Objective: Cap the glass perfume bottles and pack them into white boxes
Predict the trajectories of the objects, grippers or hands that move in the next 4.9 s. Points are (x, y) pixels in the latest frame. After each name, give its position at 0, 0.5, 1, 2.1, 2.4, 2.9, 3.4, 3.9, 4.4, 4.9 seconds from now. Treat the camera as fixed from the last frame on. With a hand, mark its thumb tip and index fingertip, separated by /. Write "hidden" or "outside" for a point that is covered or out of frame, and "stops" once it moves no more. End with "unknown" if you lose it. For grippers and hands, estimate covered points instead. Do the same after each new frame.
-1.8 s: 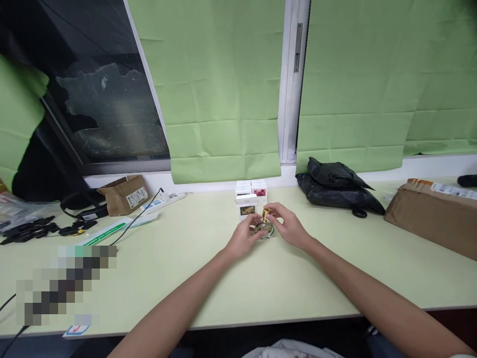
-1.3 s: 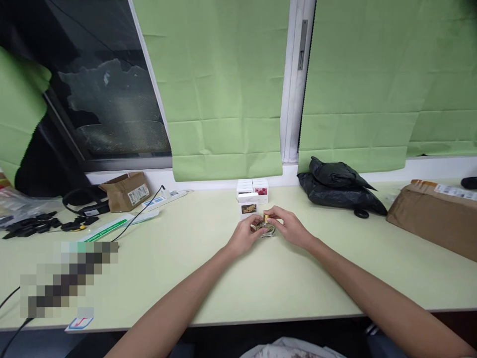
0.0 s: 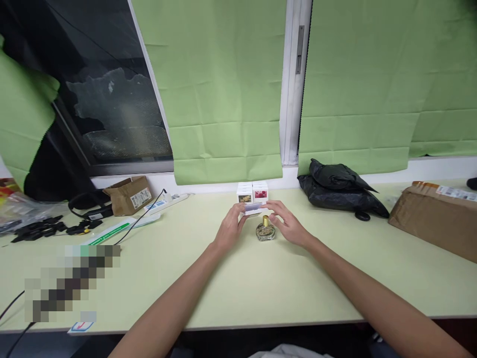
round glass perfume bottle with gold cap: (265, 231) (265, 231) (268, 231) (265, 215) stops
white perfume box with yellow picture: (253, 209) (249, 211) (253, 210) (261, 222) (262, 222) (261, 228) (264, 233) stops
left hand: (247, 216)/(248, 210) (245, 214)/(243, 205) (243, 218)/(251, 211) (249, 226)/(256, 221) (252, 227)/(252, 212) (262, 232)/(261, 224) (268, 231)/(266, 222) (268, 231)/(264, 225) (267, 230)/(265, 224) (268, 229)/(267, 221)
right hand: (271, 216)/(261, 206) (266, 223)/(268, 214) (269, 235)/(272, 231) (270, 220)/(266, 211) (271, 220)/(265, 209) (269, 220)/(263, 206) (272, 216)/(265, 202) (268, 218)/(260, 205) (268, 225)/(264, 207) (269, 225)/(264, 209)

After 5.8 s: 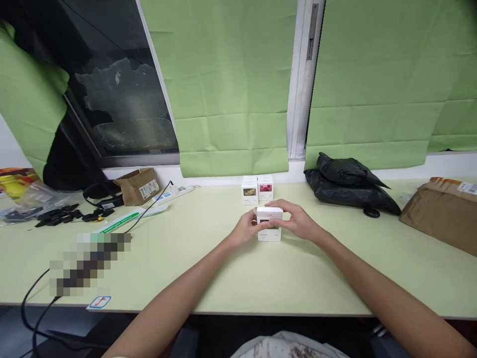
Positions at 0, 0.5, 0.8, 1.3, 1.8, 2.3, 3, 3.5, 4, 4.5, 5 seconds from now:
left hand: (272, 223)/(271, 214) (272, 225)/(269, 216) (269, 226)/(258, 218) (268, 228)/(262, 218) (270, 224)/(263, 213) (268, 223)/(265, 209) (265, 222)/(261, 214) (269, 224)/(266, 218) (265, 218)/(262, 217) (268, 224)/(268, 219) (264, 222)/(264, 204)
right hand: (272, 221)/(266, 209) (271, 222)/(269, 217) (274, 218)/(273, 209) (272, 220)/(266, 205) (283, 211)/(278, 203) (283, 210)/(275, 208) (275, 214)/(274, 211) (280, 210)/(278, 216) (280, 208)/(282, 208) (278, 215)/(273, 216) (271, 227)/(271, 205)

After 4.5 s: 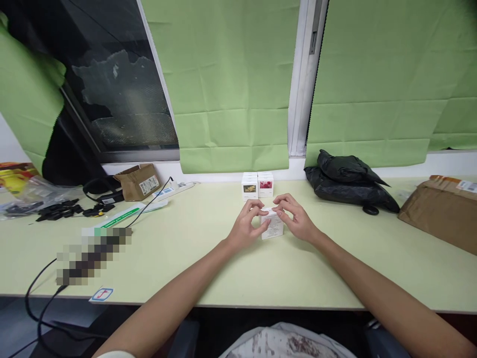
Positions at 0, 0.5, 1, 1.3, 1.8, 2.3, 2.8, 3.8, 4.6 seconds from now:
white perfume box with yellow picture: (272, 223) (269, 218) (269, 217) (270, 217) (273, 227) (272, 222) (269, 202) (267, 193) (267, 192)
left hand: (268, 220)/(268, 215) (264, 218)/(264, 200) (268, 226)/(263, 216) (269, 228)/(262, 220) (269, 241)/(263, 230) (264, 233)/(260, 238) (261, 211)/(258, 214) (258, 202)/(247, 188) (260, 198)/(248, 188)
right hand: (278, 212)/(273, 212) (271, 223)/(271, 201) (274, 227)/(269, 213) (274, 225)/(272, 215) (279, 237)/(279, 228) (278, 231)/(280, 227) (274, 211)/(274, 210) (266, 201)/(281, 187) (266, 198)/(273, 194)

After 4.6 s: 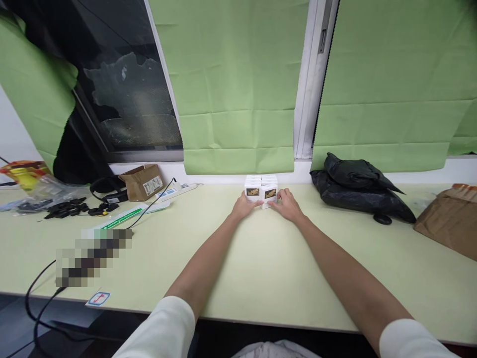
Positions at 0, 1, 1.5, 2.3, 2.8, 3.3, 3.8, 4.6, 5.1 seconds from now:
left hand: (263, 202)/(251, 191) (260, 198)/(253, 192) (254, 198)/(250, 191) (256, 200)/(249, 192) (249, 214)/(246, 208) (245, 214)/(245, 211) (245, 214)/(245, 210) (245, 214)/(245, 210) (247, 208)/(243, 190)
right hand: (269, 202)/(277, 198) (270, 202)/(273, 197) (273, 200)/(277, 197) (272, 198)/(273, 197) (283, 212)/(283, 208) stops

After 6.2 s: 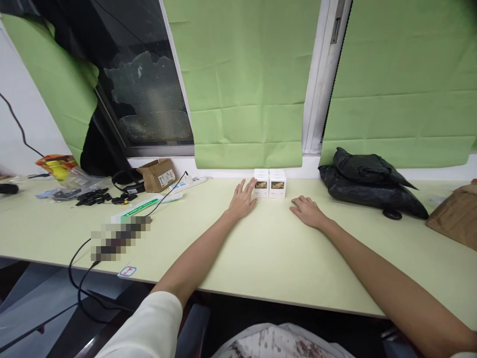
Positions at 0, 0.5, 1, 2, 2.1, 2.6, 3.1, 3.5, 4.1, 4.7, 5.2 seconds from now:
white perfume box with yellow picture: (261, 186) (261, 186) (261, 188) (262, 198) (263, 204) (269, 208) (275, 212) (271, 207) (270, 210) stops
left hand: (256, 199)/(256, 180) (256, 197)/(258, 180) (257, 197)/(259, 181) (264, 198)/(259, 193) (267, 200)/(261, 197) (275, 216)/(272, 204) (284, 228)/(279, 200) (276, 222)/(272, 194) (274, 224)/(273, 197) stops

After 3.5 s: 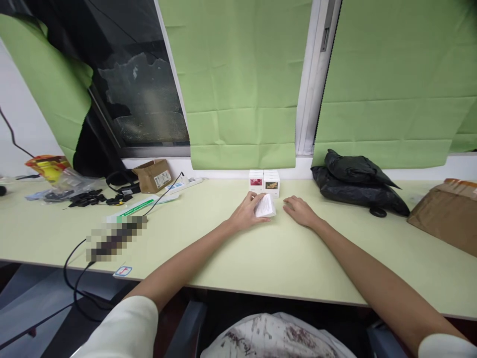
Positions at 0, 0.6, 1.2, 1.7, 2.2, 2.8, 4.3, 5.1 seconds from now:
left hand: (270, 222)/(266, 195) (268, 223)/(267, 198) (267, 223)/(266, 199) (267, 225)/(265, 199) (267, 226)/(265, 200) (264, 223)/(260, 198) (262, 224)/(261, 199) (263, 228)/(262, 203)
right hand: (283, 206)/(283, 204) (273, 209)/(269, 206) (272, 211)/(267, 207) (271, 208)/(267, 205) (272, 207)/(266, 207) (277, 207)/(273, 200) (271, 209)/(268, 202) (271, 213)/(277, 218)

